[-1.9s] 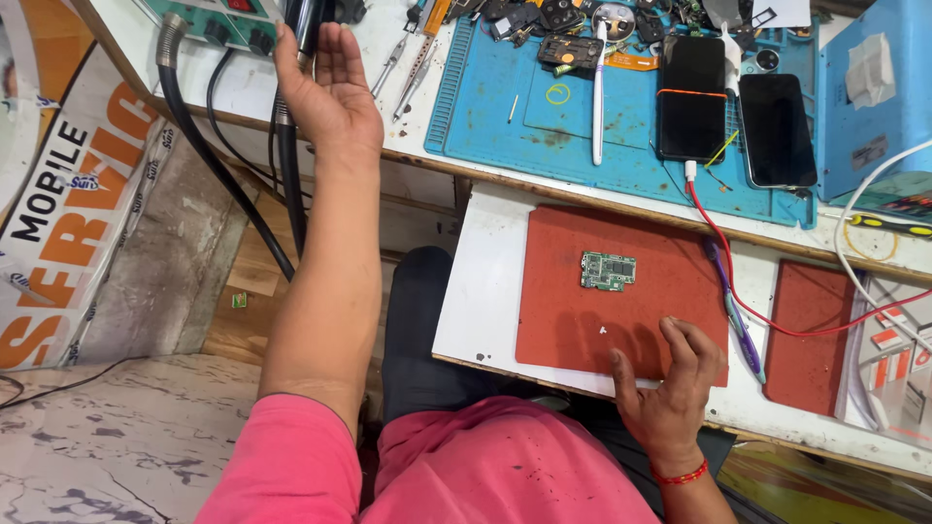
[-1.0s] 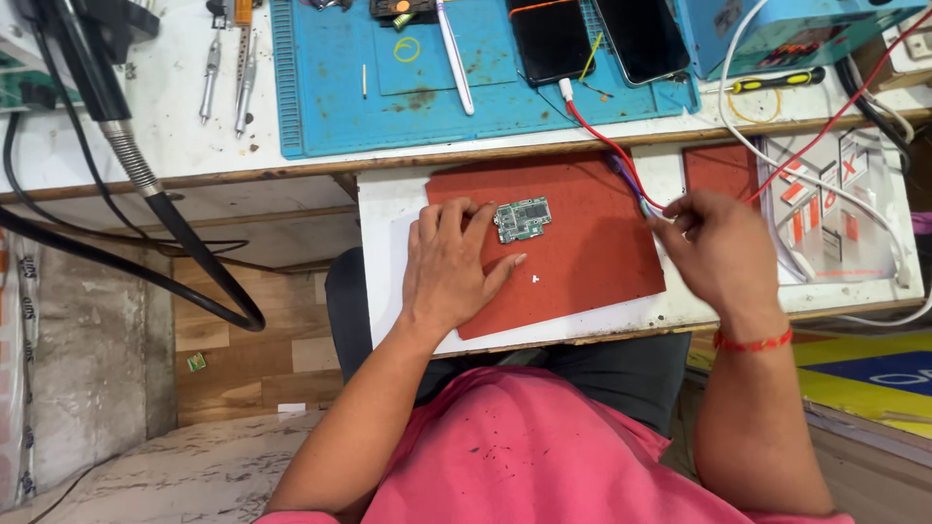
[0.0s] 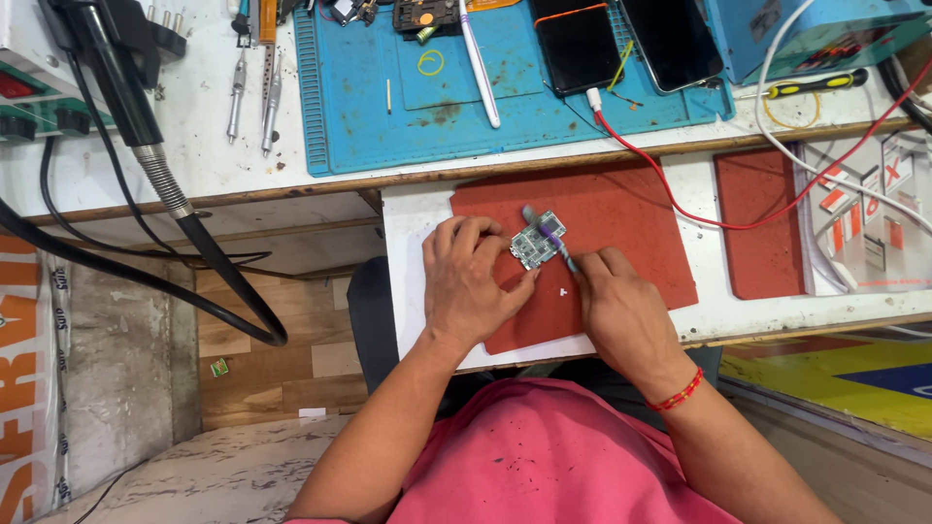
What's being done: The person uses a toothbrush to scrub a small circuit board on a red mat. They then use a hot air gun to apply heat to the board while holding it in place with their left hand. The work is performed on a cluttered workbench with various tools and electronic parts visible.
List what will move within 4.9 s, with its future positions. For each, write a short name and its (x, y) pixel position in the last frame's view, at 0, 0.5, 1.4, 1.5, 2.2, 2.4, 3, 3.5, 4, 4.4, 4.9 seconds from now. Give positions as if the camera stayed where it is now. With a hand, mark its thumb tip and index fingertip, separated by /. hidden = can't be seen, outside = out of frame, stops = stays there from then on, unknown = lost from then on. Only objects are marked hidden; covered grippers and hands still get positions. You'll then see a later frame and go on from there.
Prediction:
purple toothbrush: (561, 247) (544, 260) (538, 259) (547, 259) (566, 244) (555, 252) (541, 258) (546, 244) (550, 228) (565, 231) (553, 219)
right hand: (577, 276)/(572, 258) (579, 304)/(549, 259) (584, 291)/(549, 249) (593, 307)/(559, 265) (606, 284)/(573, 242) (599, 296)/(562, 251) (582, 302)/(550, 263) (589, 274)/(556, 237) (584, 269)/(556, 229) (606, 278)/(575, 232) (591, 272)/(564, 222)

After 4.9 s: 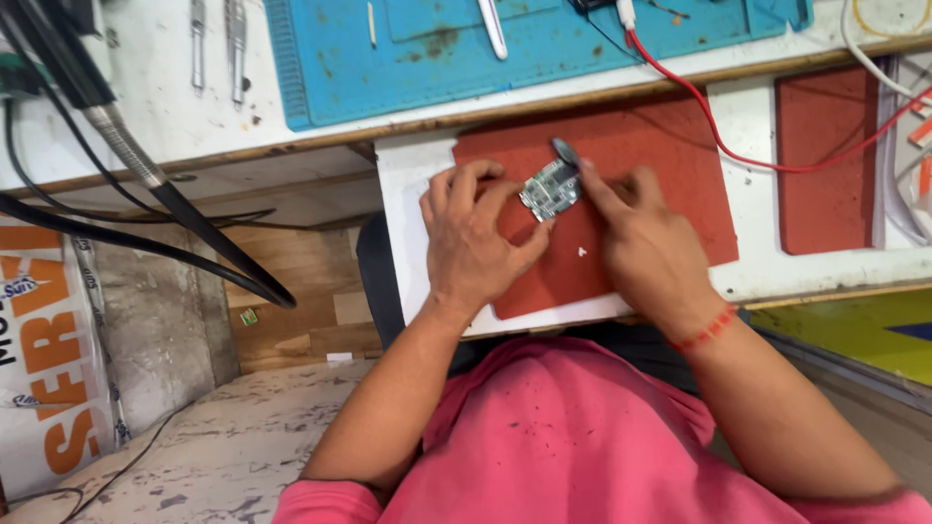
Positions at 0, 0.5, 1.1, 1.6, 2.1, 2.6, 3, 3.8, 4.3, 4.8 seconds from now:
purple toothbrush: (577, 163) (565, 191) (557, 205) (547, 205) (579, 158) (562, 188) (569, 182) (580, 164) (561, 196) (535, 181)
left hand: (546, 232)/(522, 196) (544, 225)/(521, 195) (544, 224)/(511, 170) (544, 224)/(519, 182) stops
right hand: (620, 223)/(589, 167) (616, 239)/(571, 192) (618, 260)/(567, 207) (603, 250)/(554, 207) (626, 211)/(593, 160) (612, 234)/(570, 186) (620, 226)/(576, 179) (619, 209)/(585, 165) (611, 236)/(571, 199) (589, 224)/(550, 184)

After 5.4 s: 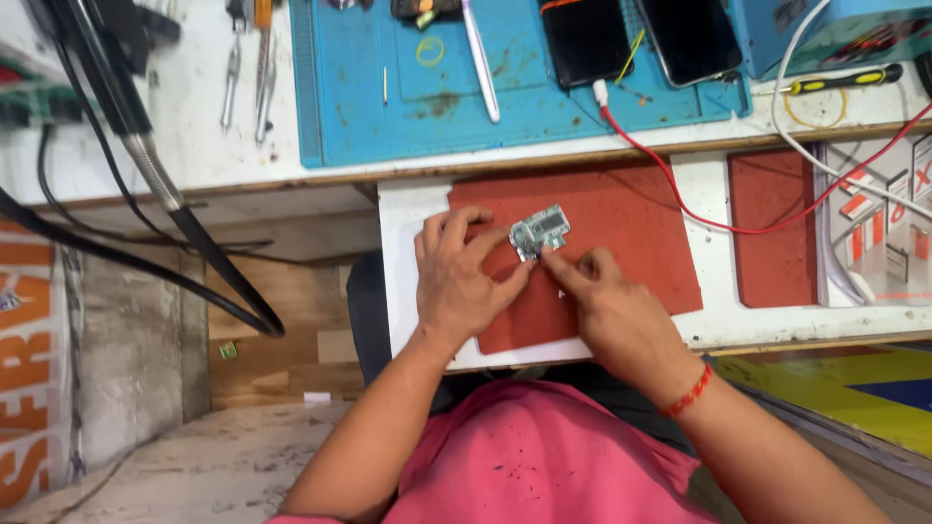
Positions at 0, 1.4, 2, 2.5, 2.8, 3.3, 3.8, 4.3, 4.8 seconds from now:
purple toothbrush: (537, 247) (527, 254) (546, 229) (544, 249) (547, 262) (546, 238) (560, 213) (554, 216) (535, 236)
right hand: (588, 296)/(546, 250) (575, 292)/(537, 256) (591, 270)/(554, 230) (592, 296)/(552, 251) (589, 304)/(553, 259) (584, 278)/(551, 241) (589, 254)/(569, 214) (589, 267)/(562, 221) (573, 284)/(542, 239)

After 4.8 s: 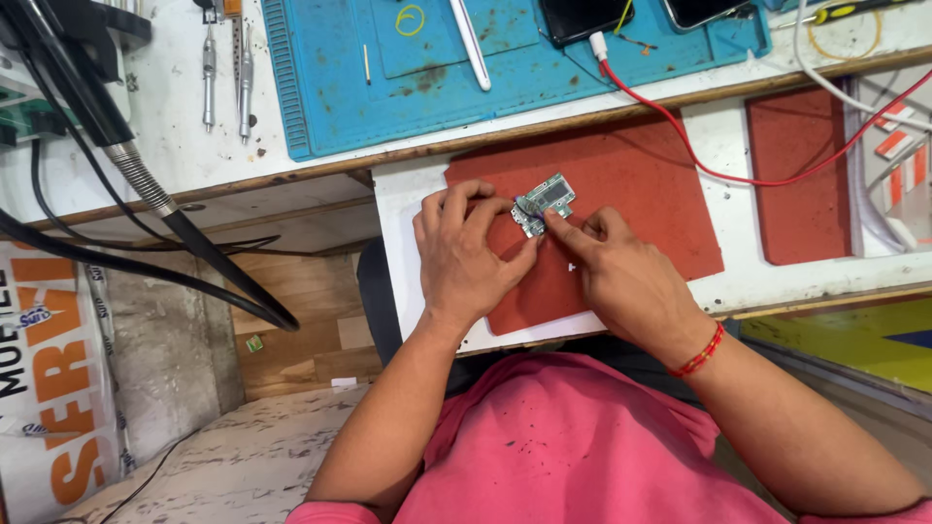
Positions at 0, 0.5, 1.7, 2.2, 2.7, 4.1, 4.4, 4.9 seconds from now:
purple toothbrush: (540, 214) (551, 204) (546, 219) (540, 218) (530, 215) (569, 193) (558, 219) (551, 217)
left hand: (531, 243)/(507, 208) (532, 246)/(505, 211) (533, 240)/(508, 208) (533, 237)/(508, 202) (534, 242)/(505, 188) (538, 231)/(510, 199) (536, 231)/(508, 195) (536, 243)/(509, 207)
right hand: (584, 260)/(549, 216) (599, 243)/(559, 200) (602, 254)/(557, 218) (596, 258)/(550, 223) (592, 259)/(547, 215) (617, 235)/(575, 192) (614, 261)/(567, 217) (595, 259)/(562, 222)

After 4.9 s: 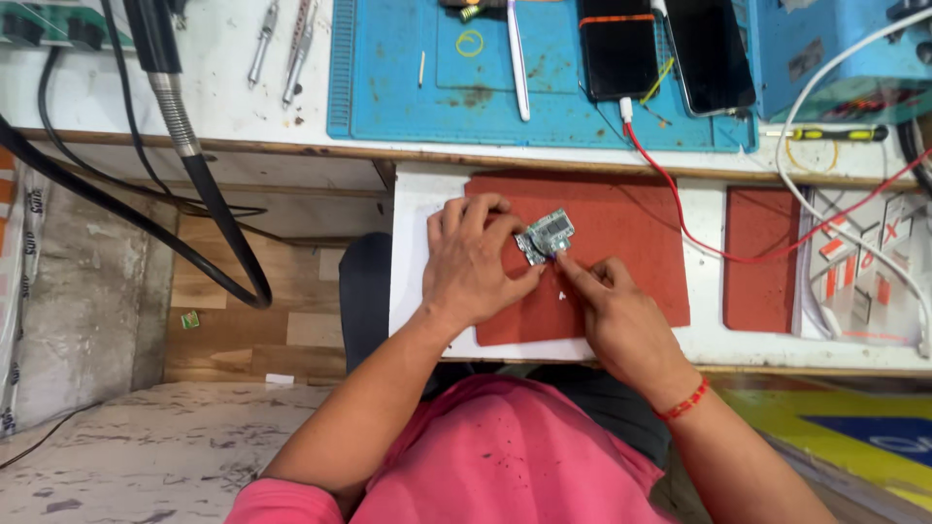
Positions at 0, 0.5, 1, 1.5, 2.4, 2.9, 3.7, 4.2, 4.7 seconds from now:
purple toothbrush: (552, 253) (563, 242) (566, 224) (559, 225) (564, 222) (550, 251) (570, 216) (579, 219) (565, 217)
left hand: (536, 273)/(518, 235) (535, 272)/(514, 239) (531, 269)/(518, 230) (531, 267)/(517, 229) (532, 264)/(517, 228) (526, 261)/(506, 203) (529, 262)/(515, 225) stops
right hand: (585, 299)/(562, 259) (605, 283)/(571, 236) (599, 268)/(575, 224) (598, 276)/(570, 226) (598, 272)/(572, 225) (592, 301)/(556, 251) (605, 263)/(579, 218) (613, 271)/(587, 224) (600, 261)/(569, 219)

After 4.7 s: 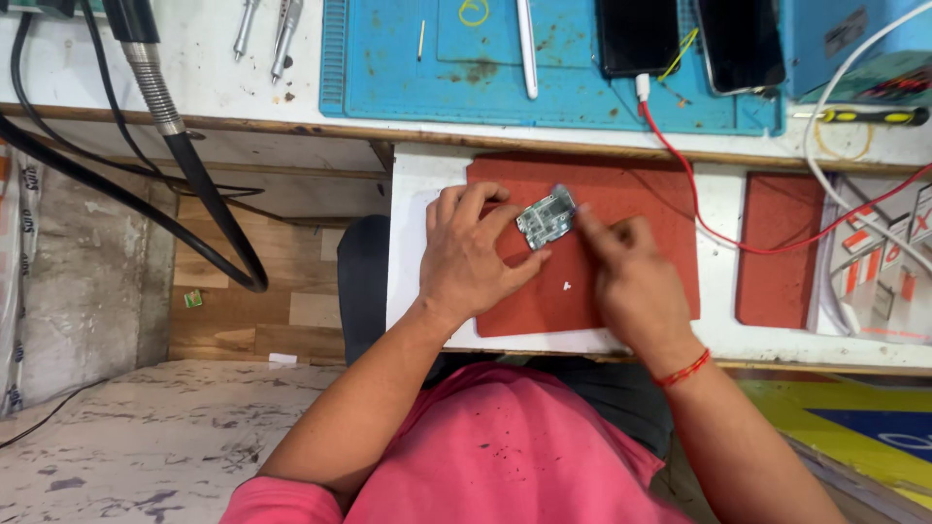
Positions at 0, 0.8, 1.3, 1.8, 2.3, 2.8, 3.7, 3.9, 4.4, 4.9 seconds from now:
small green circuit board: (546, 218) (553, 225) (554, 227) (553, 230) (555, 229) stops
purple toothbrush: (575, 208) (558, 235) (570, 243) (584, 223) (588, 224) (590, 219) (555, 242) (555, 235) (560, 248) (554, 237)
right hand: (609, 256)/(579, 211) (594, 284)/(564, 238) (615, 297)/(577, 246) (623, 267)/(597, 222) (613, 269)/(598, 228) (613, 271)/(597, 220) (587, 301)/(562, 246) (582, 289)/(561, 237) (590, 306)/(566, 249) (592, 289)/(560, 240)

